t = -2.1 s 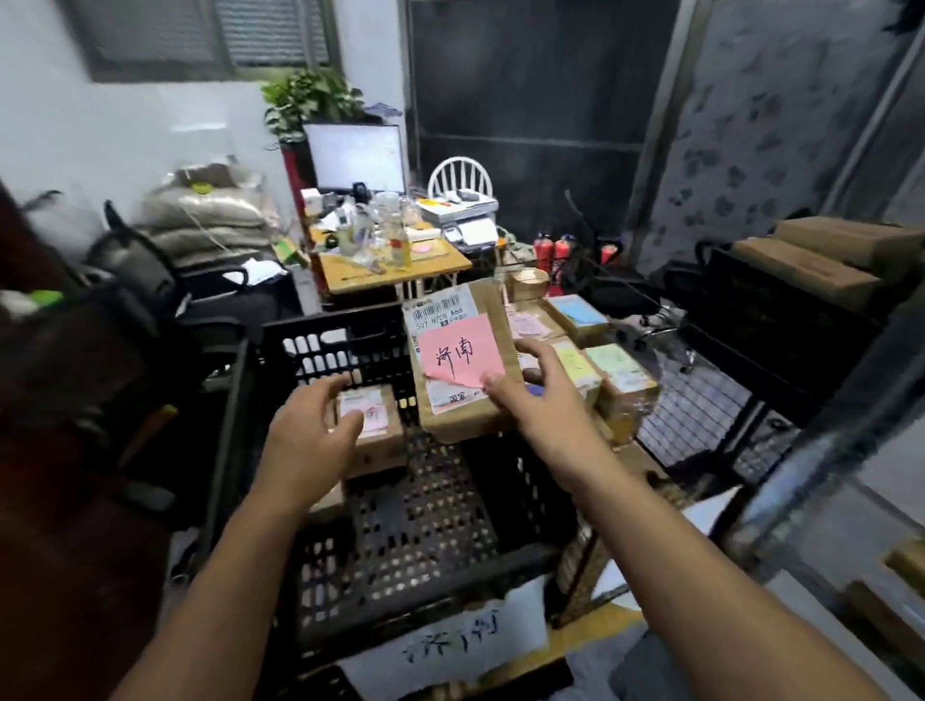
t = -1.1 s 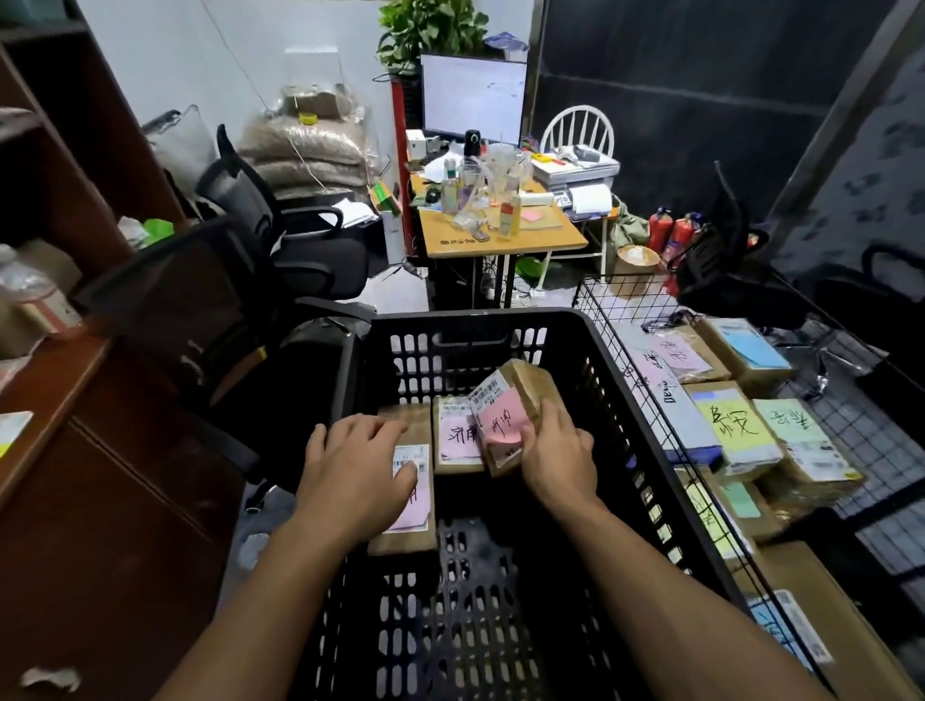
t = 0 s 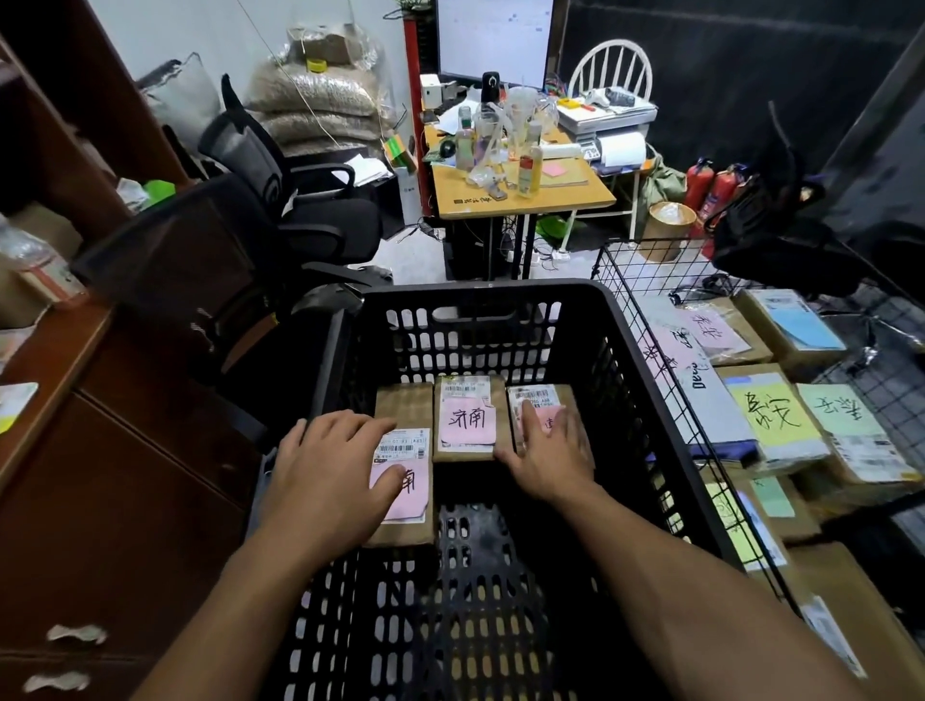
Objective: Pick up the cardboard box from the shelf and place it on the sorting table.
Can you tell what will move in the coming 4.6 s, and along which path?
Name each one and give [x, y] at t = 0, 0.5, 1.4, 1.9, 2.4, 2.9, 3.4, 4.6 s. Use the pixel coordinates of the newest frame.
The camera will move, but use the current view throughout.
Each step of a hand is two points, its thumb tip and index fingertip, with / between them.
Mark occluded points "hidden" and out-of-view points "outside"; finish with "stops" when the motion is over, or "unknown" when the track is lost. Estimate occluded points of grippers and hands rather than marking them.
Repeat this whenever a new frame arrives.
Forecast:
small cardboard box with bright pink note: [543, 413] [540, 406] [553, 432] stops
left hand: [401, 460]/[396, 416] [402, 460]/[394, 418] [625, 485]/[636, 407] outside unknown
right hand: [496, 441]/[531, 398] [495, 421]/[521, 395] [777, 526]/[795, 475] outside unknown

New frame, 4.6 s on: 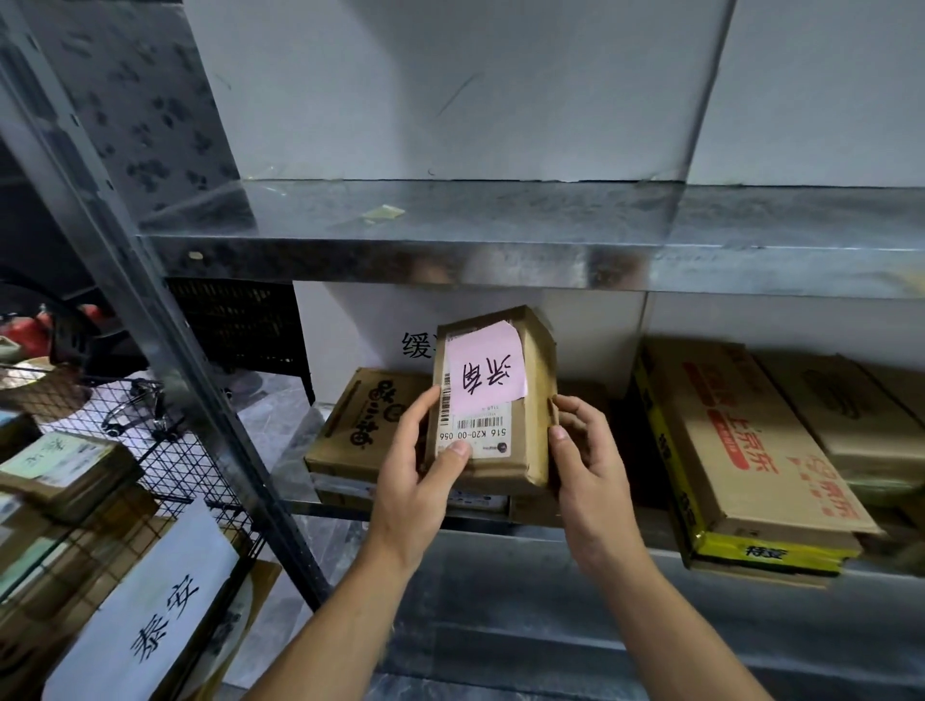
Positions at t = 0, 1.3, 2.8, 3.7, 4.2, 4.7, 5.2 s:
small cardboard box with pale pink note and barcode label: [491, 397] [64, 524] hidden outside outside outside hidden
left hand: [467, 443]/[443, 390] outside unknown
right hand: [551, 425]/[551, 396] [155, 509]/[146, 462] outside outside outside outside [64, 539]/[124, 472]

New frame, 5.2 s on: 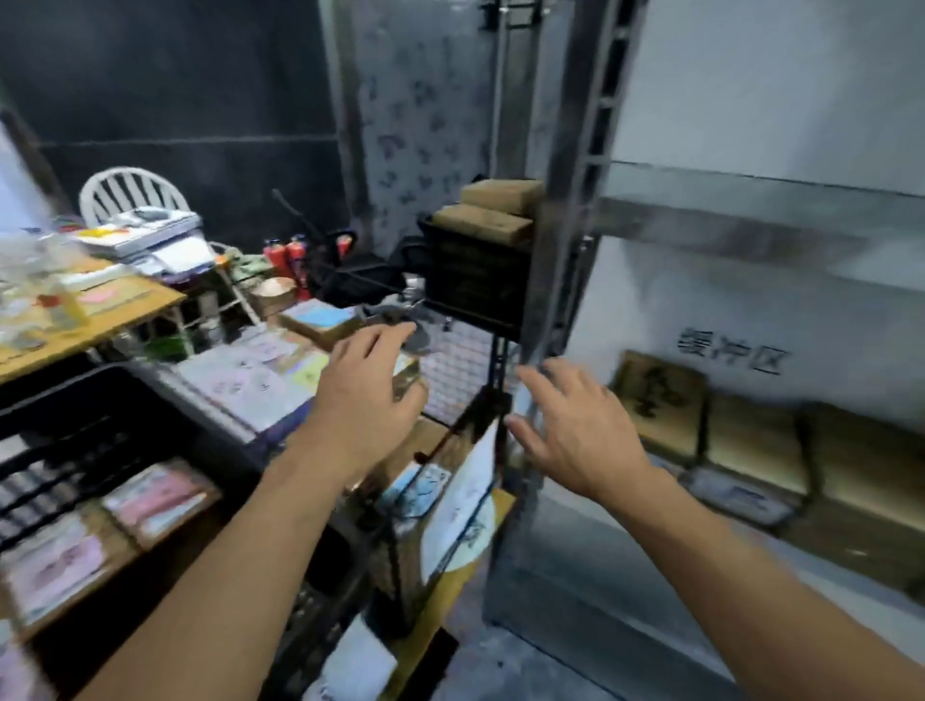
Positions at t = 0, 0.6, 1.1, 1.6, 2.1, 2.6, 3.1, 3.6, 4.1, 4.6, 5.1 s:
long cardboard box with red print and yellow tape: hidden outside outside outside outside outside outside outside [14, 639] [125, 659] [177, 669]
left hand: [422, 376]/[407, 326] [847, 422]/[833, 370] outside outside outside outside/[737, 651] outside/[657, 626] outside/[439, 685] outside outside outside
right hand: [509, 414]/[525, 379] outside outside outside outside outside/[921, 661] [887, 684]/[829, 624] outside/[599, 540] [89, 571]/[151, 504] [148, 641]/[218, 579] [200, 684]/[181, 578]

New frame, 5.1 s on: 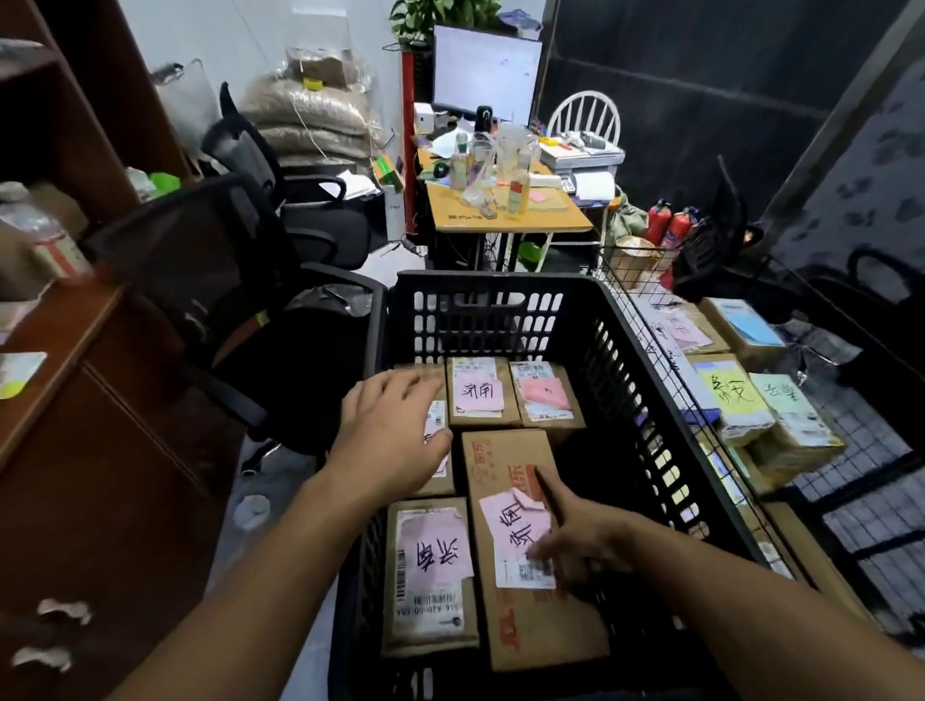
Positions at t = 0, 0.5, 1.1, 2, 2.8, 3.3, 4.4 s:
long cardboard box with red print and yellow tape: [529, 542] [527, 543] [548, 542] stops
left hand: [449, 419]/[441, 362] [453, 426]/[447, 375] [488, 430]/[487, 372] outside unknown
right hand: [531, 565]/[538, 467] [520, 558]/[534, 464] [554, 462]/[565, 432] unknown

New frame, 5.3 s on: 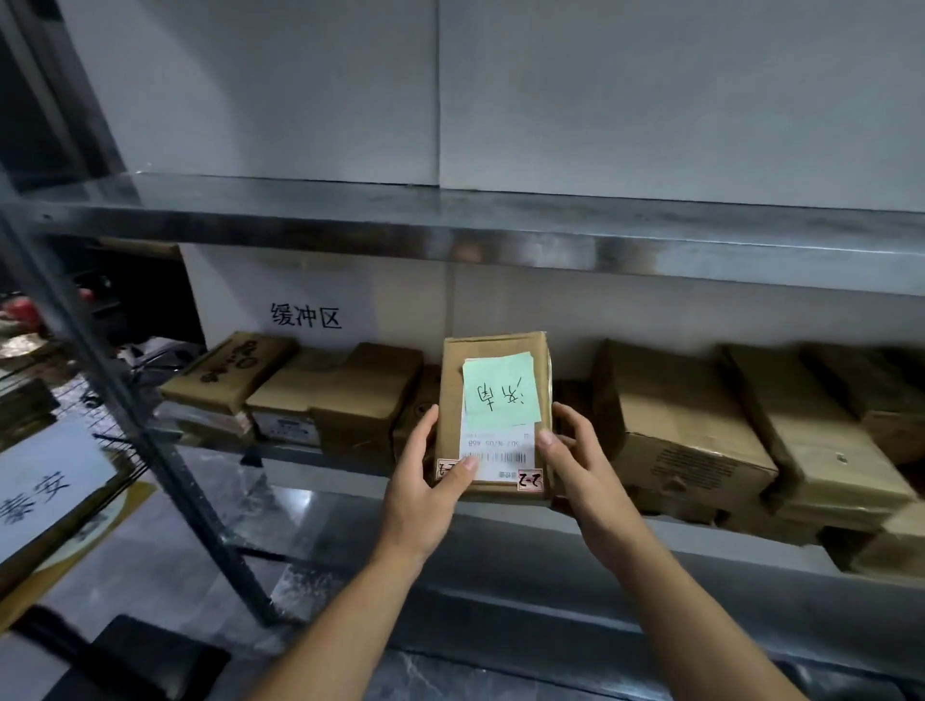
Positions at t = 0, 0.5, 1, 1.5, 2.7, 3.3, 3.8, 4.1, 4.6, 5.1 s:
small cardboard box with green note: [494, 415] [296, 420] outside outside outside outside outside outside outside outside
left hand: [473, 458]/[438, 406] [265, 474]/[220, 426] outside outside outside outside outside outside outside outside
right hand: [537, 436]/[546, 403] [299, 447]/[341, 388] outside outside outside outside outside outside outside outside

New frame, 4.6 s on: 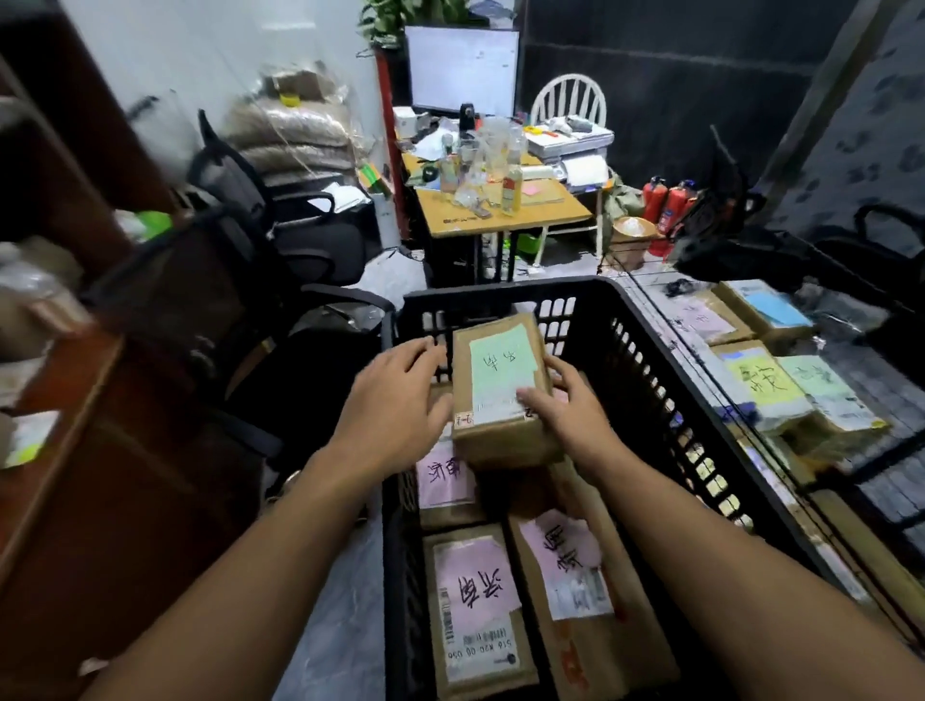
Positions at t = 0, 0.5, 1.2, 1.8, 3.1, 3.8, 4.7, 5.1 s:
small cardboard box with green note: [503, 387] [455, 392] [455, 409] [455, 409] hidden hidden hidden hidden
left hand: [450, 393]/[443, 340] [432, 418]/[402, 374] [470, 432]/[461, 368] outside unknown
right hand: [510, 391]/[535, 358] [467, 397]/[480, 360] [564, 452]/[578, 406] outside unknown

